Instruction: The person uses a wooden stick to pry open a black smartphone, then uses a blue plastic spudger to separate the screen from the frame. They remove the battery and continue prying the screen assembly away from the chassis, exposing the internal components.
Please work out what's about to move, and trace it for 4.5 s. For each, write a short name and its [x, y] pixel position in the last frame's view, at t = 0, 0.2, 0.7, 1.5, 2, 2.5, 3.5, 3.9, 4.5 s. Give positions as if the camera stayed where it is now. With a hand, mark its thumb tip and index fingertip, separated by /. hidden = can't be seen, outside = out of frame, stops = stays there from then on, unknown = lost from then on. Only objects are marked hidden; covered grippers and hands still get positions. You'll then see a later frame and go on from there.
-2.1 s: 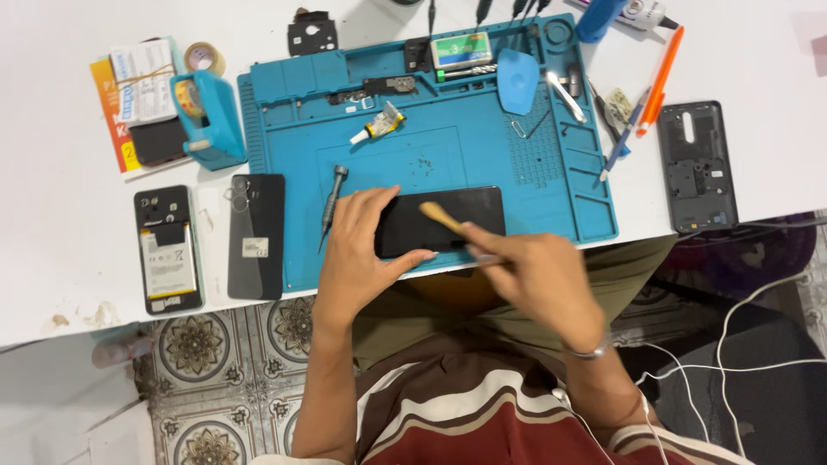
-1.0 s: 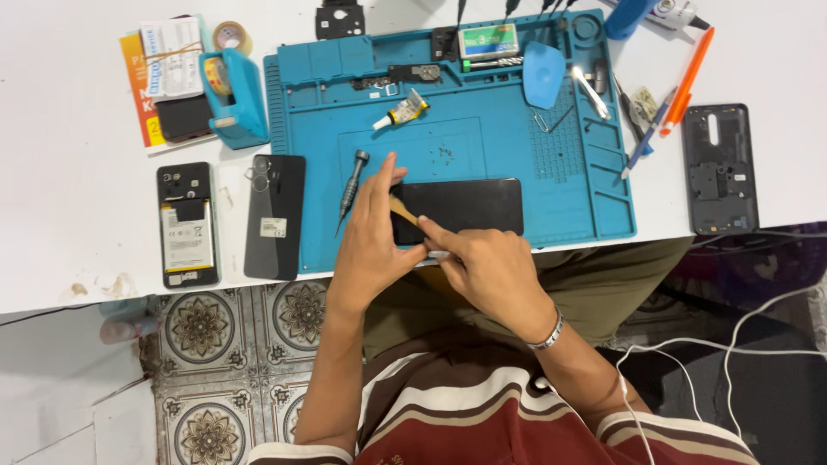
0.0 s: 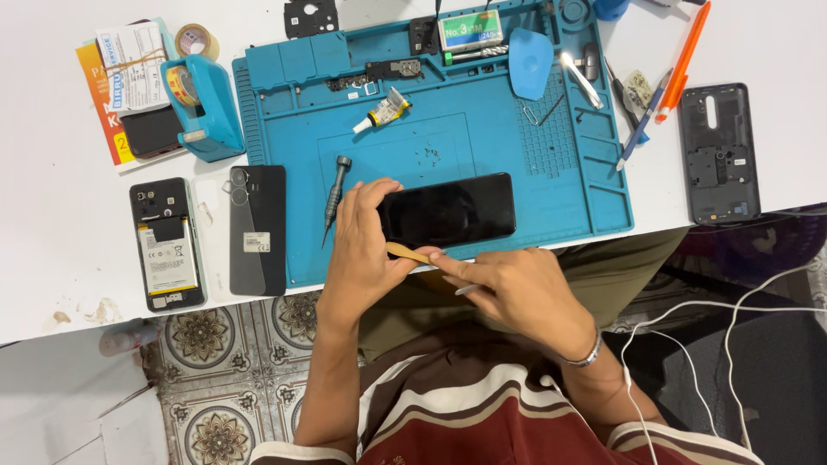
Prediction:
wooden stick brush: [421, 257] [473, 242] [421, 238] [447, 225] [530, 202] [471, 202] [488, 143] [478, 182] [477, 171]
metal tweezers: [468, 288] [522, 271] [465, 265] [490, 256] [565, 247] [514, 222] [516, 203] [517, 195] [515, 191]
left hand: [439, 254]/[392, 187] [442, 253]/[393, 185] [428, 249]/[393, 178] [447, 243]/[417, 186] [445, 249]/[412, 185] [440, 248]/[407, 196] [422, 203]/[391, 184] [452, 260]/[386, 185] [448, 253]/[404, 187]
right hand: [464, 292]/[435, 255] [510, 274]/[487, 243] [456, 267]/[432, 238] [479, 257]/[461, 229] [551, 237]/[545, 207] [485, 246]/[507, 170] [494, 169]/[518, 193] [483, 243]/[511, 175] [482, 200]/[514, 168]

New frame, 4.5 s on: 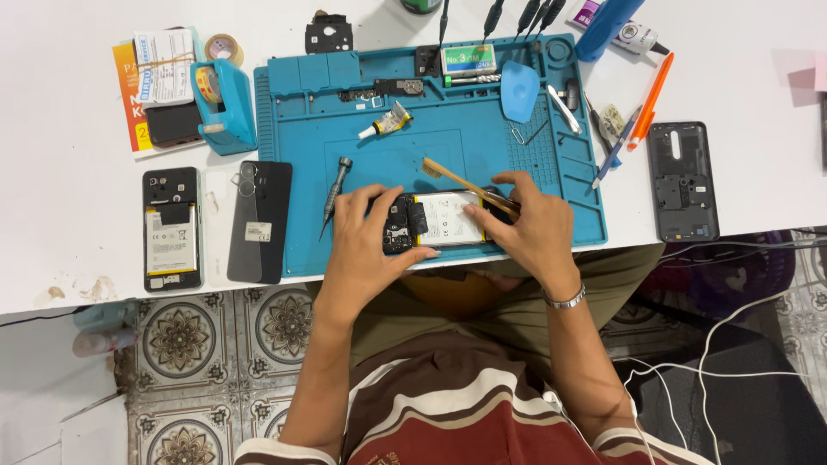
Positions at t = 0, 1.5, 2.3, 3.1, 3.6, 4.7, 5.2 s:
black smartphone with exposed battery: [442, 220] [391, 208] [403, 206] [407, 209] stops
wooden stick brush: [465, 183] [489, 159] [475, 145] [411, 152] [401, 172] [426, 152] [427, 161]
metal tweezers: [499, 200] [518, 153] hidden [574, 133] stops
left hand: [435, 256]/[398, 191] [337, 192]/[389, 171] [330, 189]/[418, 152] [342, 176]/[391, 140] stops
right hand: [468, 209]/[499, 183] [510, 172]/[531, 144] [476, 149]/[479, 137] [405, 144]/[427, 152] [398, 178]/[416, 163] [425, 156]/[462, 131] [442, 157]/[467, 140]

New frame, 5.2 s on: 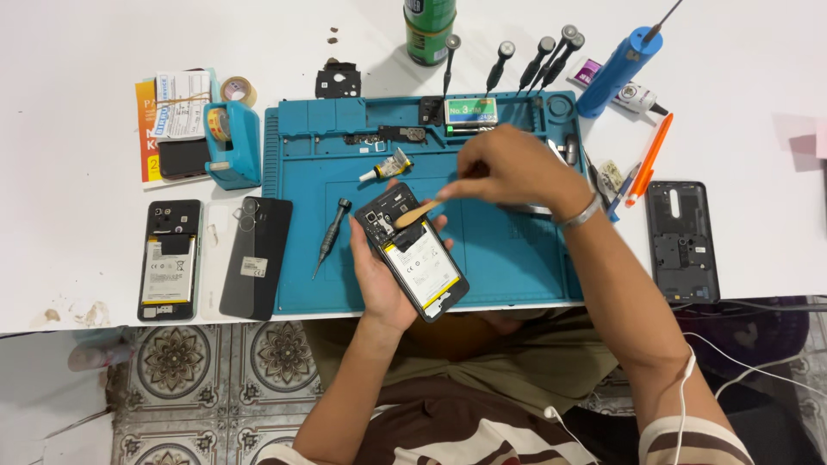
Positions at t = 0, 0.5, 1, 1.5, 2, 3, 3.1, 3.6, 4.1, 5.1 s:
wooden stick brush: [430, 205] [429, 189] [422, 189] [412, 179] [392, 204] [399, 215] [414, 204] [417, 187] [419, 190] [404, 191]
right hand: [444, 203]/[471, 187] [443, 185]/[482, 175] [436, 187]/[477, 174] [426, 178]/[470, 170] [408, 203]/[453, 204] [413, 212]/[462, 203] [427, 200]/[478, 194] [432, 185]/[480, 185] [434, 185]/[484, 186] [421, 189]/[471, 186]

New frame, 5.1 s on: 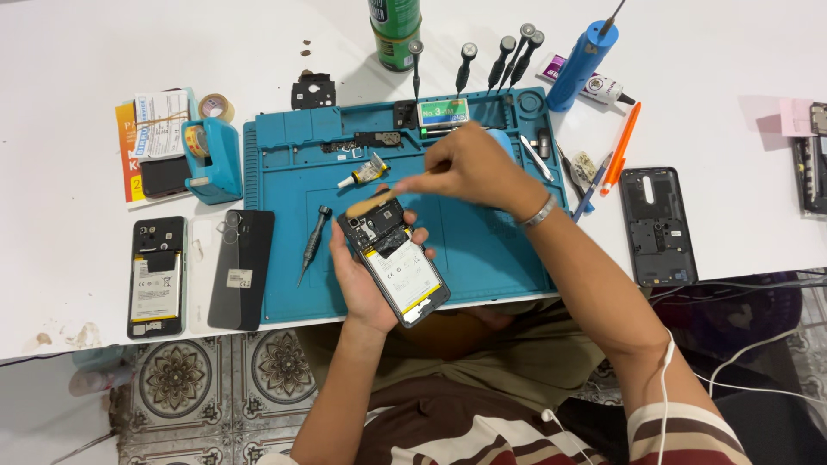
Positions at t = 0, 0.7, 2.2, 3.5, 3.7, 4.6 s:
wooden stick brush: [386, 196] [391, 208] [395, 209] [426, 190] [405, 217] [418, 172]
right hand: [403, 193]/[452, 188] [404, 203]/[448, 197] [408, 204]/[455, 192] [436, 187]/[481, 177] [418, 210]/[458, 196] [424, 166]/[465, 152]

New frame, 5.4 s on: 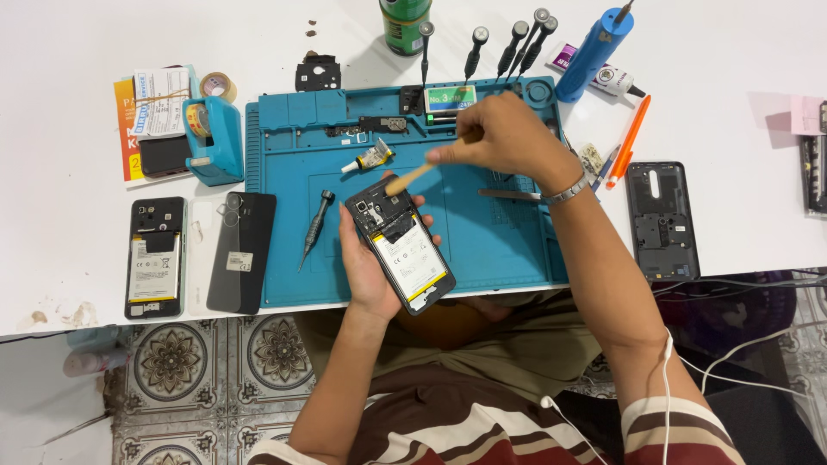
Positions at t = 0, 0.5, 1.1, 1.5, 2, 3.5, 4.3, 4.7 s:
black smartphone with exposed battery: [399, 245] [400, 246] [400, 245] [400, 246] [399, 245] [356, 243] stops
wooden stick brush: [424, 169] [405, 165] [414, 196] [395, 182] [393, 183] [428, 233] [408, 190] [389, 186]
left hand: [338, 208]/[391, 175] [339, 208]/[398, 184] [339, 209]/[391, 174] [337, 210]/[391, 176] [337, 211]/[389, 177] [361, 246]/[335, 195] [270, 273]/[334, 185] [273, 262]/[338, 186]
right hand: [433, 166]/[475, 156] [420, 158]/[464, 153] [423, 184]/[464, 170] [410, 176]/[454, 166] [405, 177]/[449, 163] [435, 231]/[453, 196] [413, 186]/[447, 160] [394, 181]/[434, 159]

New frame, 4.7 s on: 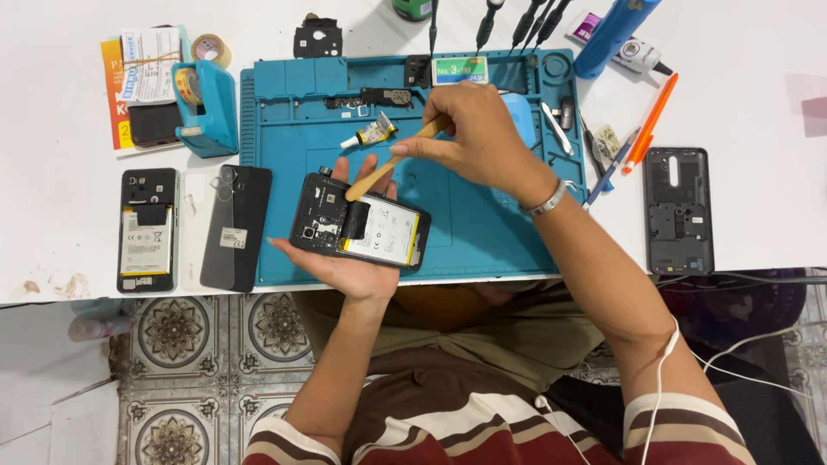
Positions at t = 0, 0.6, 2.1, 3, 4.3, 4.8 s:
wooden stick brush: [392, 163] [403, 218] [449, 187] [368, 164] [381, 208] [436, 237]
left hand: [268, 238]/[337, 161] [274, 228]/[346, 159] [284, 219]/[356, 160] [293, 216]/[364, 157] [293, 230]/[346, 181] [291, 231]/[358, 194]
right hand: [397, 158]/[440, 135] [404, 223]/[429, 184] [452, 186]/[466, 145] [381, 153]/[420, 142] [388, 202]/[429, 176] [443, 228]/[474, 195]

